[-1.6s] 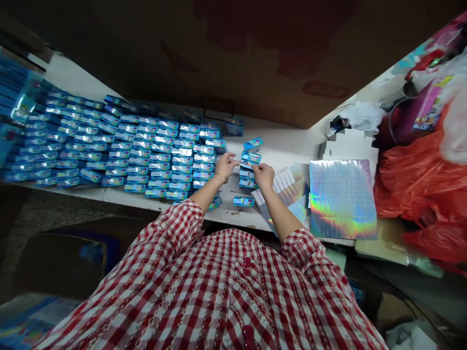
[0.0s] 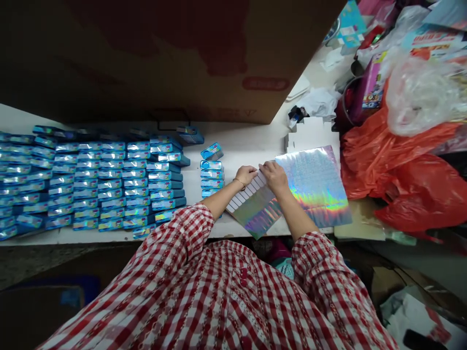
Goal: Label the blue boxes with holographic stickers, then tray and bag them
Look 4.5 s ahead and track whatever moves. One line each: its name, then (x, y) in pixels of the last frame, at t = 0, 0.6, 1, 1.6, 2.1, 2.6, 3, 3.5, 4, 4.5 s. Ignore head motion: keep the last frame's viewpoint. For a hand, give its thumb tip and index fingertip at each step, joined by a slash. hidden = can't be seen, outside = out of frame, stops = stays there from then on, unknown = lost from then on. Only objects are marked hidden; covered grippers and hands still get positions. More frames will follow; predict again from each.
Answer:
partly used holographic sticker sheet: (257, 204) (255, 206) (255, 207) (253, 200) (246, 203) (246, 203) (246, 203) (246, 203) (253, 197) (265, 172)
holographic sticker strip: hidden hidden (267, 174) (258, 176) (209, 157) (207, 152) (211, 149) (204, 154) hidden hidden
small blue box: (212, 152) (212, 152) (212, 152) (212, 152) (212, 152) (208, 150) (210, 149) (202, 154) stops
left hand: (257, 173)/(259, 174) (258, 175)/(260, 176) (259, 177)/(261, 177) (245, 162)/(249, 161) (203, 160)/(202, 158) (201, 157)/(196, 151) (205, 156)/(200, 153) (195, 152)/(195, 146) (211, 164)/(208, 150) (223, 178)/(220, 164)
right hand: (262, 172)/(257, 166) (268, 180)/(264, 176) (266, 177)/(261, 173) (265, 175)/(265, 177) (216, 153)/(220, 156) (214, 145)/(215, 148) (215, 145)/(215, 144) (215, 147)/(215, 142) (256, 172)/(262, 161) (326, 163)/(323, 164)

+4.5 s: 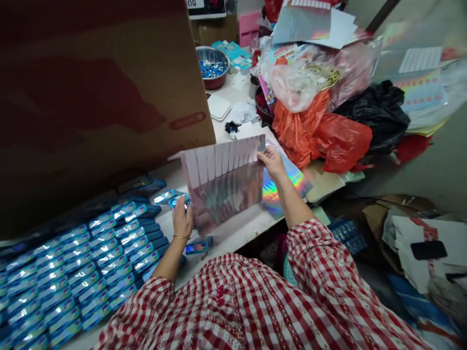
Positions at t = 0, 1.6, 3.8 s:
partly used holographic sticker sheet: (223, 183) (280, 226) outside
full holographic sticker sheet: (286, 185) (265, 257) outside
left hand: (191, 206)/(185, 195) (218, 243)/(216, 220) (296, 279)/(288, 264)
right hand: (258, 154)/(258, 156) (277, 232)/(279, 228) outside

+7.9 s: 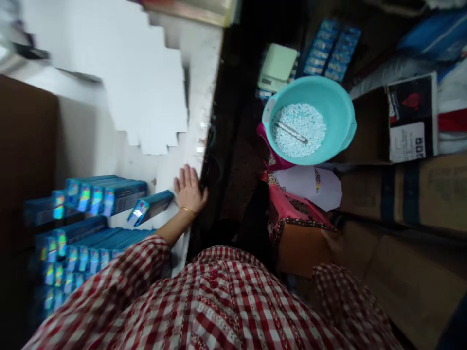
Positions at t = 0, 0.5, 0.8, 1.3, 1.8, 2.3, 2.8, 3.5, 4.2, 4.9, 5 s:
small blue box: (150, 207) (150, 207) (150, 207) (134, 219) stops
white and blue folding cardboard tray: (146, 97) (146, 97) (146, 97) (146, 97) (161, 116) (177, 156) (171, 161) (173, 159) (158, 162) (148, 160) (147, 159)
left hand: (208, 188)/(193, 168) (203, 186)/(197, 171) (209, 182)/(198, 167) (151, 180)/(144, 173) (185, 219)/(169, 215) (197, 198)/(193, 188) (198, 197)/(188, 188) (187, 187)/(194, 188) (187, 177)/(191, 177) (175, 175)/(180, 171) (176, 176)/(176, 169)

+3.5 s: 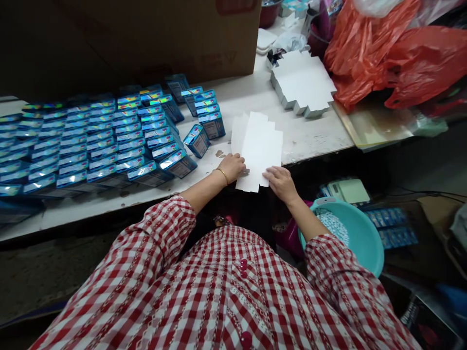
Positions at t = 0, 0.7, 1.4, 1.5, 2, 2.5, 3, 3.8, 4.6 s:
white and blue folding cardboard tray: (257, 150) (250, 141) (250, 135) (250, 134) (245, 136) (249, 152) (243, 173) (237, 184) (236, 186)
left hand: (243, 169)/(242, 174) (251, 165)/(249, 168) (251, 157)/(252, 159) (247, 157)/(251, 155) (253, 169)/(251, 169) (248, 185)/(244, 180) (231, 146)/(230, 139) (228, 160)/(231, 161) (232, 156)/(231, 162)
right hand: (268, 181)/(262, 175) (254, 173)/(250, 166) (264, 158)/(261, 149) (265, 158)/(260, 148) (262, 161)/(258, 165) (255, 133)/(256, 129) (256, 159)/(258, 148) (251, 158)/(249, 152) (245, 158)/(241, 157)

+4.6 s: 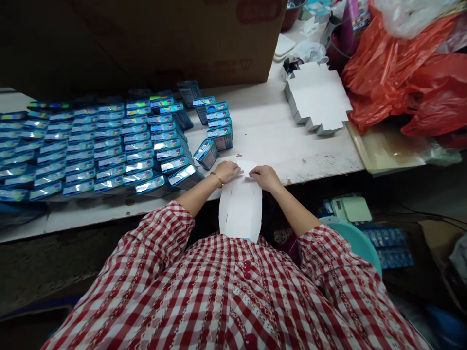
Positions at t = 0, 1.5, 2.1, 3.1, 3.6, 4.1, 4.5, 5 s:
white and blue folding cardboard tray: (242, 201) (251, 179) (252, 170) (254, 171) (256, 172) (253, 169) (252, 168) (243, 164)
left hand: (240, 172)/(239, 177) (246, 198)/(246, 181) (247, 187)/(242, 166) (229, 186)/(232, 179) (233, 193)/(236, 184) (238, 192)/(239, 184) (238, 192)/(239, 183) (238, 194)/(233, 192)
right hand: (254, 175)/(249, 173) (273, 171)/(271, 165) (283, 172)/(279, 172) (282, 167)/(279, 168) (283, 165)/(280, 167) unknown

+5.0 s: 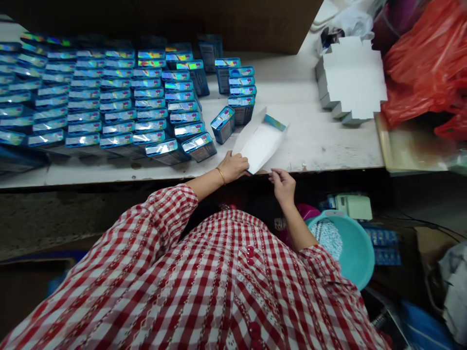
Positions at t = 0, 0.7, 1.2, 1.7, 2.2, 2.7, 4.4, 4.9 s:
white and blue folding cardboard tray: (260, 143) (272, 146) (268, 149) (277, 159) (276, 153) (277, 154) (268, 155) (268, 155)
row of small blue boxes: (242, 93) (242, 93) (242, 93) (242, 93) (242, 93) (242, 93) hidden (247, 104)
left hand: (250, 174)/(245, 172) (246, 162)/(252, 148) (257, 163)/(250, 159) (253, 155)/(266, 151) (269, 164)/(265, 157) (269, 152)/(263, 146) unknown
right hand: (274, 172)/(270, 168) (277, 154)/(274, 156) (266, 168)/(268, 165) (291, 143)/(283, 148) (280, 168)/(281, 162) (281, 161)/(284, 156) unknown

